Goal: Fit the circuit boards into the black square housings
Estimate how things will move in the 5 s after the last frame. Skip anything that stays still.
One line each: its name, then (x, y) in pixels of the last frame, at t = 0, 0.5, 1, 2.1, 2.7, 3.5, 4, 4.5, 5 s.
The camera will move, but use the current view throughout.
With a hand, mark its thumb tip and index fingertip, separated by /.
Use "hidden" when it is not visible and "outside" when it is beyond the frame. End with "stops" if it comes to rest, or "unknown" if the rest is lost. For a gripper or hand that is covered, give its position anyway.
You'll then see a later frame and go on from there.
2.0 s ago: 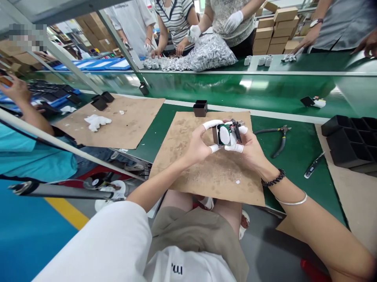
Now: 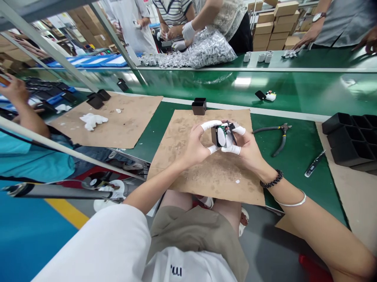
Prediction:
black square housing: (215, 136) (214, 136) (216, 136) (215, 135) (216, 135) (216, 137) (216, 137) (216, 137) (217, 147)
circuit board with white disc and black lid: (224, 136) (225, 136) (226, 136) (225, 135) (225, 135) (225, 136) (225, 137) (224, 137) (216, 137)
left hand: (219, 144)/(219, 124) (216, 143)/(217, 124) (223, 146)/(219, 123) (220, 144)/(220, 123) (220, 144)/(221, 123) (219, 144)/(220, 124) (219, 145)/(220, 125) (220, 145)/(220, 126) (219, 153)/(222, 134)
right hand: (219, 150)/(223, 128) (221, 151)/(225, 127) (222, 149)/(224, 125) (221, 150)/(225, 126) (221, 150)/(224, 126) (221, 150)/(222, 127) (220, 153)/(221, 129) (221, 152)/(221, 128) (223, 146)/(230, 111)

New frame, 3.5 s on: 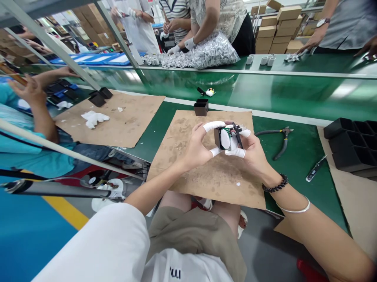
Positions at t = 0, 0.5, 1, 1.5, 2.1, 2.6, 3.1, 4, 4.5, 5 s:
black square housing: (218, 139) (218, 139) (218, 139) (219, 149) (213, 150) (219, 155) (215, 154) (211, 158) (208, 158) (216, 159)
circuit board with white disc and black lid: (227, 139) (228, 139) (227, 139) (218, 138) (220, 146) (221, 148) (220, 150) (217, 154) (212, 155) (217, 155)
circuit board with white disc and black lid: (209, 92) (209, 92) (209, 92) (209, 92) (209, 92) (209, 92) (165, 75) (185, 116) stops
left hand: (221, 146)/(223, 126) (221, 147)/(222, 127) (222, 147)/(223, 128) (220, 155)/(224, 136) (217, 158)/(218, 140) (175, 92)/(176, 84) (173, 89)/(169, 85) (224, 165)/(219, 153) (224, 164)/(219, 155) (221, 164)/(219, 156)
right hand: (223, 153)/(225, 129) (223, 155)/(224, 131) (223, 154)/(224, 130) (225, 148)/(233, 114) (221, 145)/(221, 136) (219, 151)/(218, 141) (217, 151)/(217, 145) (216, 157)/(215, 151) (215, 156)/(212, 156) (215, 161)/(211, 156)

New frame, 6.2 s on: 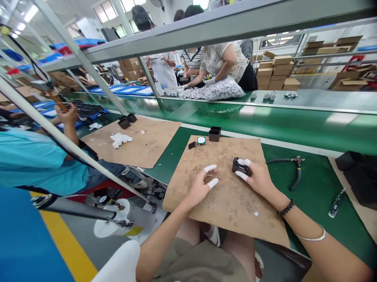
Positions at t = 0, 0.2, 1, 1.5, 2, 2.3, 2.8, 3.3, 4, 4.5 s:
black square housing: (239, 168) (244, 170) (259, 181) (266, 177) (250, 128) (253, 126) (245, 133) stops
circuit board with white disc and black lid: (242, 164) (248, 164) (253, 178) (262, 167) (251, 123) (254, 122) (246, 127) stops
circuit board with white disc and black lid: (201, 141) (201, 141) (201, 141) (201, 141) (201, 141) (201, 141) (203, 142) (205, 143) (237, 145) (251, 149)
black square housing: (214, 136) (214, 136) (214, 136) (214, 136) (214, 136) (214, 136) (216, 133) (226, 168) stops
left hand: (216, 178)/(216, 165) (225, 183)/(219, 164) (245, 172)/(234, 161) (238, 162)/(245, 164) (256, 129)/(248, 122) (248, 128)/(244, 120) (219, 141)/(215, 132) (209, 160)/(213, 145) (246, 147)/(241, 140) (255, 146)/(254, 150)
right hand: (238, 171)/(237, 164) (237, 170)/(242, 163) (241, 161)/(238, 163) (259, 151)/(254, 156) (251, 157)/(247, 155) (252, 157)/(248, 155) (251, 158)/(251, 156) (251, 158)/(251, 156) (250, 158)/(254, 148) (252, 161)/(257, 140)

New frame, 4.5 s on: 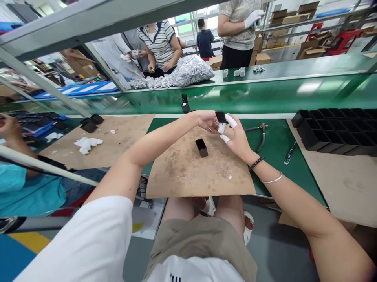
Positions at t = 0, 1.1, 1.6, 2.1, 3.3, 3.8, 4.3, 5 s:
circuit board with white disc and black lid: (221, 125) (215, 132) (209, 138) (208, 140) (207, 144) (202, 141) (199, 156) (203, 148)
black square housing: (201, 147) (206, 147) (203, 141) (204, 142) (204, 145) (205, 154) (202, 168) (203, 155)
left hand: (224, 122)/(224, 126) (209, 154)/(203, 141) (209, 149)/(204, 132) (209, 150)/(205, 131) (209, 152)/(203, 135) (199, 155)/(202, 146) (201, 169)/(204, 156) (209, 158)/(202, 148)
right hand: (223, 136)/(222, 115) (215, 142)/(217, 124) (210, 150)/(211, 129) (208, 151)/(210, 129) (208, 151)/(205, 134) (213, 144)/(214, 122) (208, 153)/(212, 151) (204, 153)/(205, 149)

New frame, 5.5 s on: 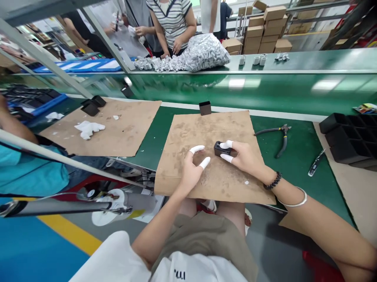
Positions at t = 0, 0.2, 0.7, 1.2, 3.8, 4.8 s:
circuit board with white disc and black lid: (223, 146) (226, 141) (226, 140) (215, 137) (221, 95) (221, 95)
black square housing: (221, 150) (224, 145) (222, 148) (223, 140) (222, 101) (222, 101)
circuit board with white disc and black lid: (365, 110) (365, 110) (365, 110) (365, 110) hidden (244, 135)
left hand: (208, 158)/(203, 149) (208, 158)/(204, 149) (220, 161)/(209, 139) (231, 150)/(221, 130) unknown
right hand: (223, 153)/(221, 148) (224, 151)/(222, 145) (222, 151)/(225, 143) (231, 134)/(221, 143) (271, 121)/(271, 121) (238, 140)/(241, 126)

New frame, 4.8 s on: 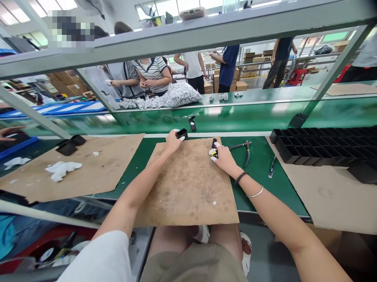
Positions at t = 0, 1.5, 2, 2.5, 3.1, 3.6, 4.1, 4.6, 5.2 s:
black square housing: (182, 135) (199, 157) (199, 157) (198, 156) (198, 157) (201, 180) (193, 178) (196, 174) (202, 163)
circuit board with white disc and black lid: (214, 152) (205, 153) (206, 154) (205, 154) (202, 157) (199, 170) (194, 172) (197, 166) (202, 159)
left hand: (184, 138)/(181, 133) (203, 165)/(199, 147) (204, 164)/(200, 145) (202, 163)/(200, 145) (204, 166)/(198, 148) (195, 186)/(203, 172) (192, 186)/(197, 168) (201, 175)/(194, 162) (177, 178)/(174, 169)
right hand: (214, 157)/(214, 146) (203, 164)/(205, 145) (203, 164)/(205, 146) (203, 164)/(205, 148) (198, 167)/(200, 151) (203, 161)/(203, 158) (200, 172)/(202, 165) (197, 164)/(202, 164) (202, 165)/(202, 160)

